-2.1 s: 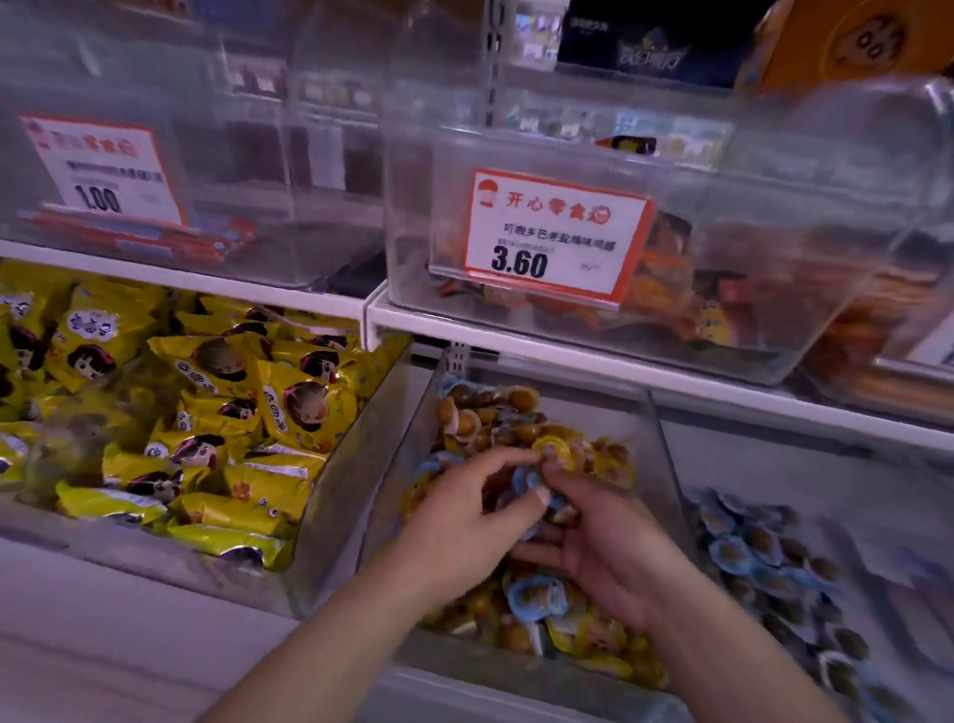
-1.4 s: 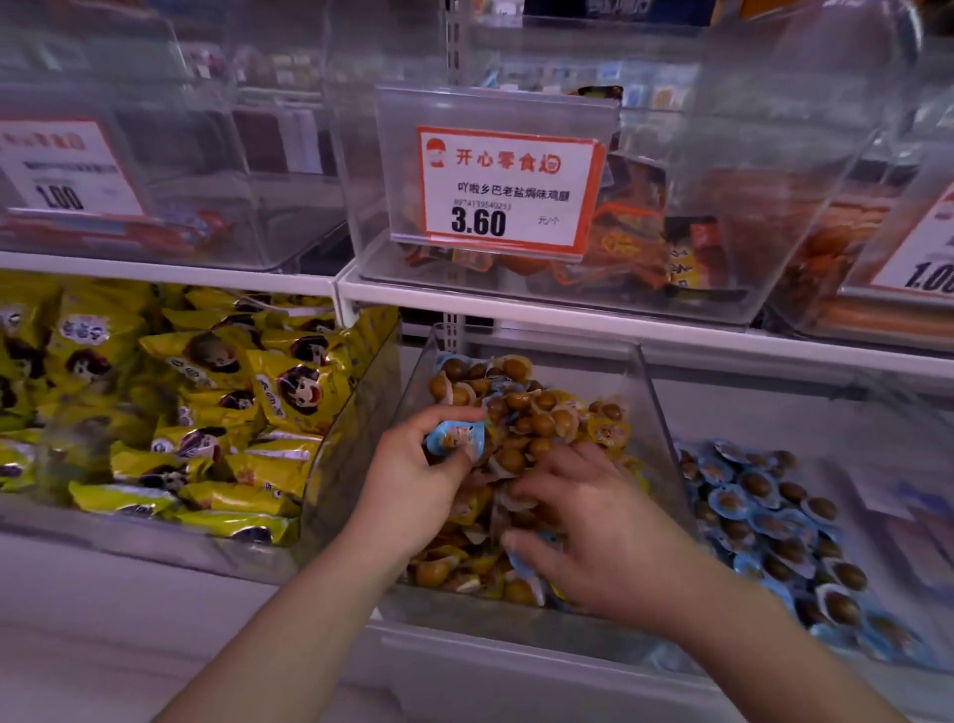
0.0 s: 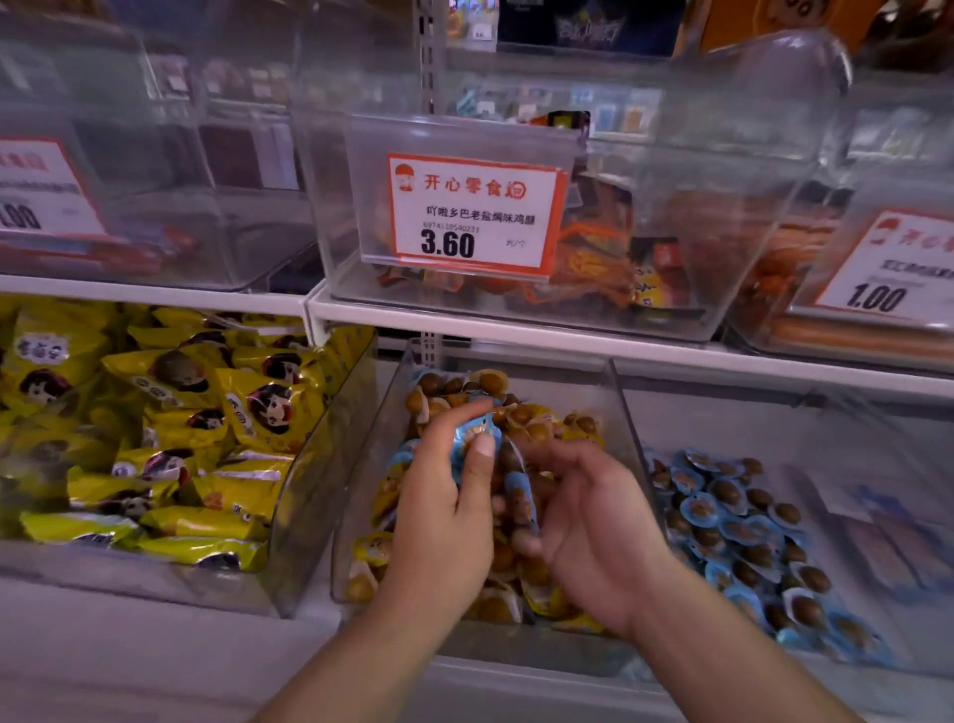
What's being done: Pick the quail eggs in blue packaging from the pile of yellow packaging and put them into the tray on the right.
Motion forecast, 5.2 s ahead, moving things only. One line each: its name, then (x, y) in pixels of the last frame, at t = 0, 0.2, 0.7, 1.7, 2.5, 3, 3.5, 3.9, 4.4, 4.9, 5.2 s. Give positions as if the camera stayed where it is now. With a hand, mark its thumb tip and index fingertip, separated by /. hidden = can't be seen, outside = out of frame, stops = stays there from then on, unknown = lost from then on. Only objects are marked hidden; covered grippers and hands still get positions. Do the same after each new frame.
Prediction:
blue-wrapped quail egg: (474, 440) (566, 475) hidden hidden hidden hidden hidden hidden hidden hidden hidden
blue-wrapped quail egg bunch: hidden hidden hidden hidden (538, 443) (521, 468) (523, 462) (681, 443) hidden hidden hidden
left hand: (482, 432)/(495, 405) (575, 471)/(573, 409) (548, 468)/(552, 434) (470, 509)/(464, 462) (487, 472)/(477, 416) (496, 471)/(505, 448) (497, 447)/(502, 409) (587, 491)/(581, 426) (466, 479)/(480, 450) (332, 500)/(356, 452) (325, 485)/(347, 445)
right hand: (532, 443)/(486, 446) (554, 417)/(504, 427) (724, 464)/(710, 467) (441, 436)/(451, 409) (537, 431)/(532, 423) (514, 455)/(508, 454) (527, 431)/(502, 447) (662, 423)/(649, 432) (775, 451)/(753, 441) (373, 497)/(382, 450) (465, 469)/(472, 458)

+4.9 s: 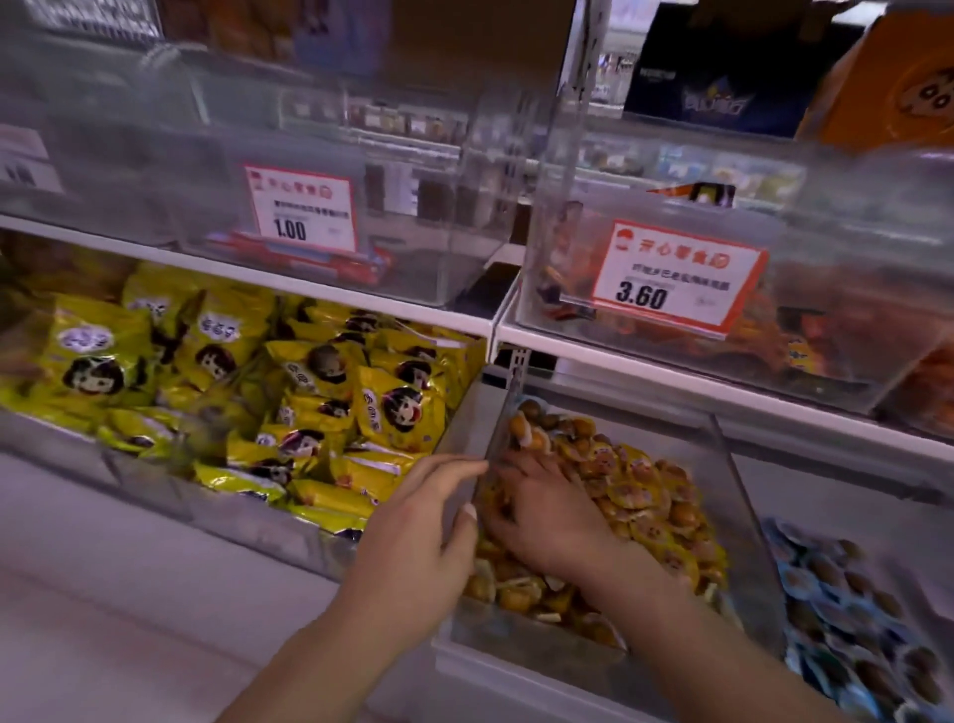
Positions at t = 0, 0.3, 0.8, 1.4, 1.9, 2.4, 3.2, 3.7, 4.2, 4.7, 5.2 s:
blue-wrapped quail egg: hidden hidden hidden hidden (618, 490) (696, 506) (794, 521) hidden hidden hidden hidden
blue-wrapped quail egg: hidden hidden hidden hidden hidden (579, 474) (779, 484) hidden hidden hidden hidden
left hand: (468, 499)/(492, 460) (464, 485)/(485, 452) (464, 491)/(484, 459) (467, 491)/(491, 467) (566, 530)/(576, 483) (600, 497)/(588, 447) (669, 526)/(663, 475) (669, 577)/(656, 527) (555, 516)/(566, 457) (739, 656)/(722, 553) (656, 554)/(635, 517)
right hand: (480, 505)/(486, 463) (568, 495)/(569, 486) (488, 526)/(494, 463) (540, 508)/(525, 492) (629, 497)/(649, 524) (661, 486)/(668, 490) (767, 470)/(750, 485) (858, 541)/(833, 532) (635, 628)/(610, 548) (825, 522)/(787, 493) (777, 524)/(749, 508)

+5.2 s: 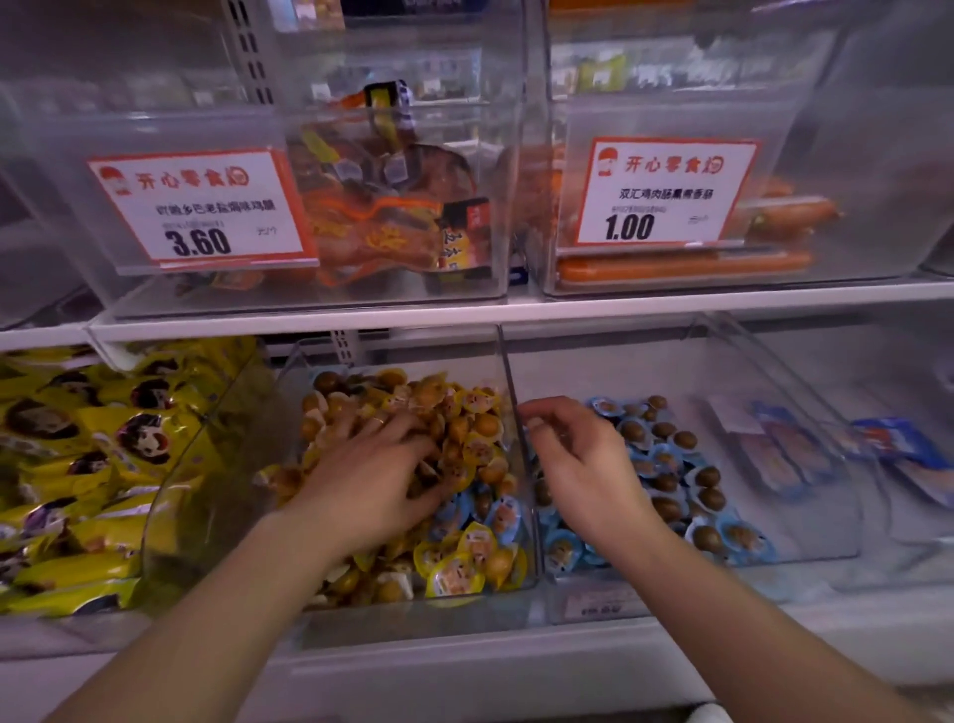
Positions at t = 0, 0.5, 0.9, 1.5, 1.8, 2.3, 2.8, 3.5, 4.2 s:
blue-wrapped quail egg: hidden hidden hidden (399, 445) (329, 453) (345, 447) (416, 477) hidden hidden
blue-wrapped quail egg bunch: (504, 519) (504, 519) (482, 499) (445, 466) (378, 455) (402, 448) (426, 428) hidden hidden
left hand: (450, 487)/(439, 456) (517, 540)/(470, 470) (512, 529)/(485, 463) (437, 467)/(434, 450) (368, 465)/(378, 446) (359, 452)/(367, 436) (440, 492)/(381, 378) (527, 565)/(506, 518) (517, 488)/(503, 412)
right hand: (538, 418)/(516, 412) (529, 423)/(509, 415) (519, 425)/(503, 413) (500, 406)/(481, 398) (366, 497)/(381, 424) (406, 435)/(397, 428) (395, 416)/(395, 414) (598, 440)/(593, 418) (473, 445)/(466, 406)

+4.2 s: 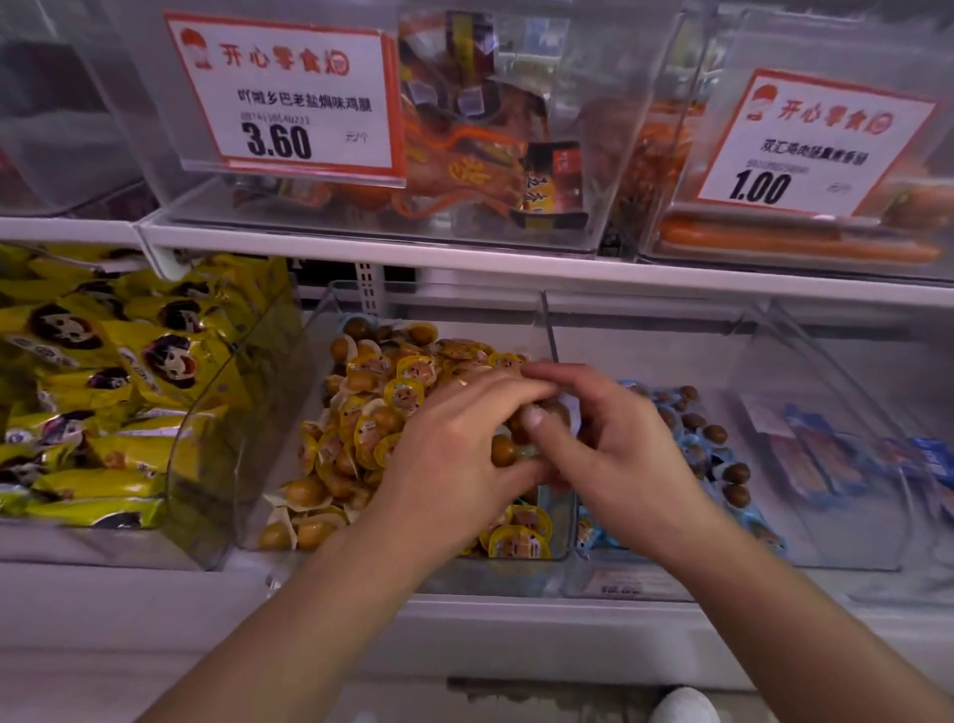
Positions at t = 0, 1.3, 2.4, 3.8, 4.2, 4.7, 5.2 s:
blue-wrapped quail egg: (546, 417) (605, 396) (609, 390) hidden hidden hidden hidden
blue-wrapped quail egg: hidden hidden (519, 394) hidden (556, 411) (538, 424) (564, 397)
blue-wrapped quail egg pair: hidden hidden hidden (475, 542) (475, 542) (479, 544) (492, 399)
left hand: (568, 458)/(559, 379) (543, 546)/(531, 485) (525, 383)/(522, 368) (507, 441)/(487, 442) (511, 434)/(506, 442) (491, 548)/(494, 530) (471, 399)/(472, 368)
right hand: (526, 408)/(519, 367) (594, 391)/(580, 365) (602, 383)/(589, 359) (584, 414)/(566, 402) (540, 413)/(537, 386) (525, 424)/(518, 401) (550, 392)/(545, 383)

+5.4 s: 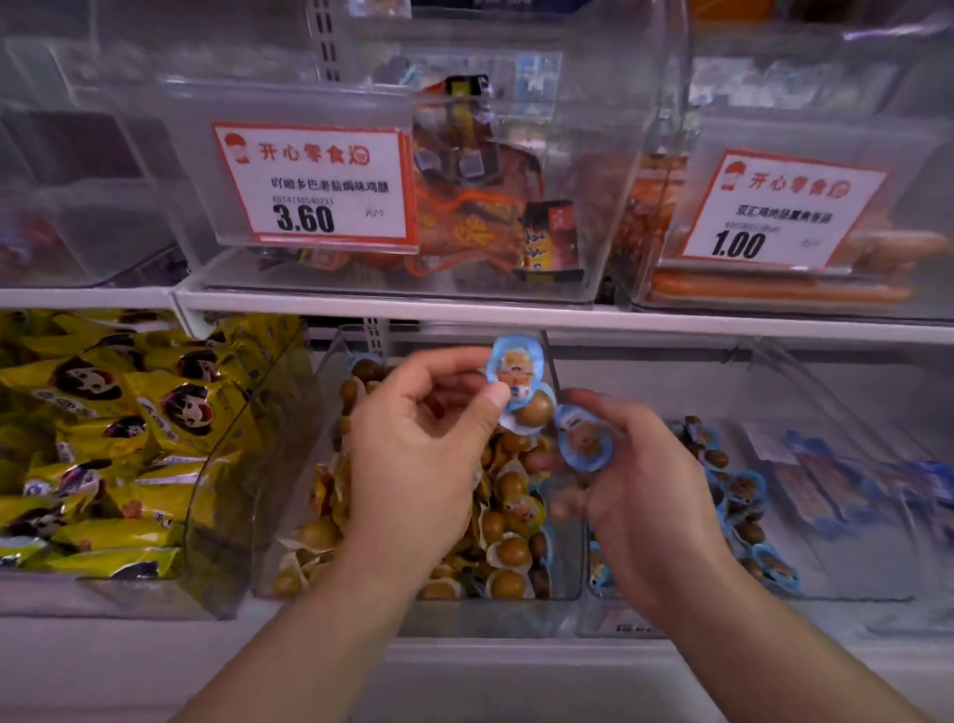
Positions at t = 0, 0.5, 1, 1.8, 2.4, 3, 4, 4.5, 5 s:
blue-wrapped quail egg bunch: hidden hidden hidden hidden hidden hidden (393, 447) (439, 483) (487, 454)
left hand: (502, 393)/(497, 365) (541, 509)/(555, 507) (522, 549)/(536, 506) (548, 559)/(534, 552) (575, 579)/(564, 598) (573, 588)/(562, 573) (377, 380)/(405, 406) (398, 399)/(429, 403) (503, 475)/(479, 385)
right hand: (588, 402)/(554, 398) (644, 432)/(639, 423) (592, 465)/(577, 459) (589, 453)/(574, 445) (595, 466)/(577, 448) (591, 457)/(574, 446) (409, 481)/(385, 484) (455, 415)/(409, 428) (465, 427)/(458, 413)

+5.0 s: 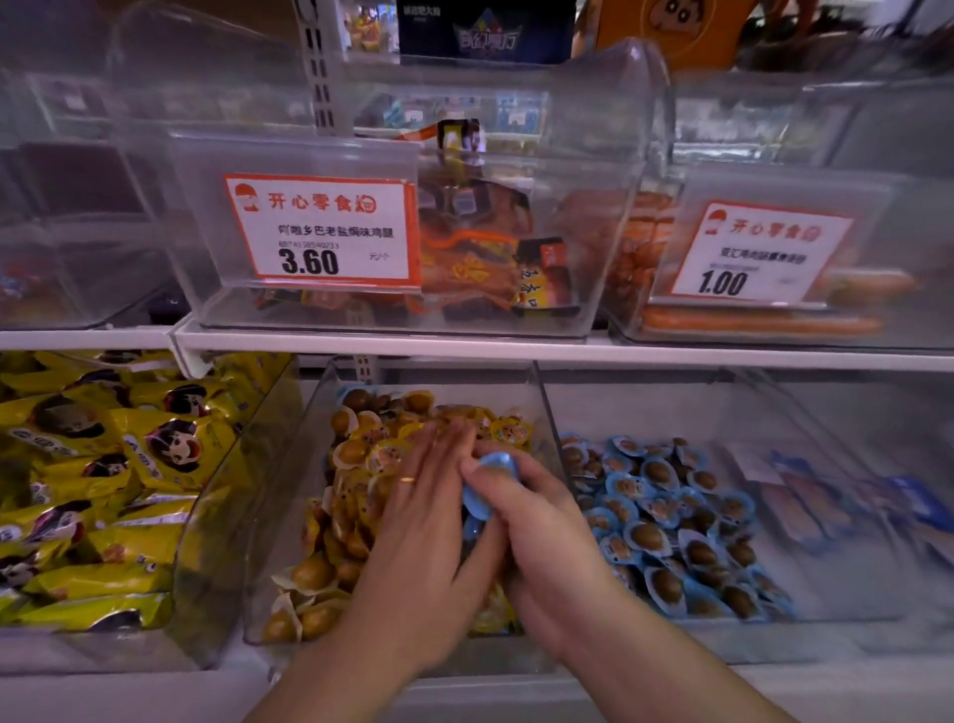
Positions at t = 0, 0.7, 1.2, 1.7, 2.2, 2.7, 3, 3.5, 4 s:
blue-wrapped quail egg: hidden hidden (519, 560) (638, 441) hidden hidden hidden hidden hidden
blue-wrapped quail egg: hidden hidden hidden hidden hidden hidden (454, 469) (447, 464) (504, 466)
left hand: (504, 508)/(478, 418) (530, 573)/(544, 576) (529, 552)/(533, 548) (518, 487)/(525, 498) (537, 568)/(534, 478) (533, 559)/(540, 538) (474, 473)/(490, 465) (427, 479)/(460, 460) (446, 467)/(455, 437)
right hand: (464, 459)/(456, 445) (750, 467)/(736, 476) (625, 450)/(606, 455) (606, 451)/(606, 414) (583, 487)/(572, 470) (586, 478)/(571, 467) (575, 451)/(555, 442) (462, 453)/(445, 449) (478, 448)/(474, 436)

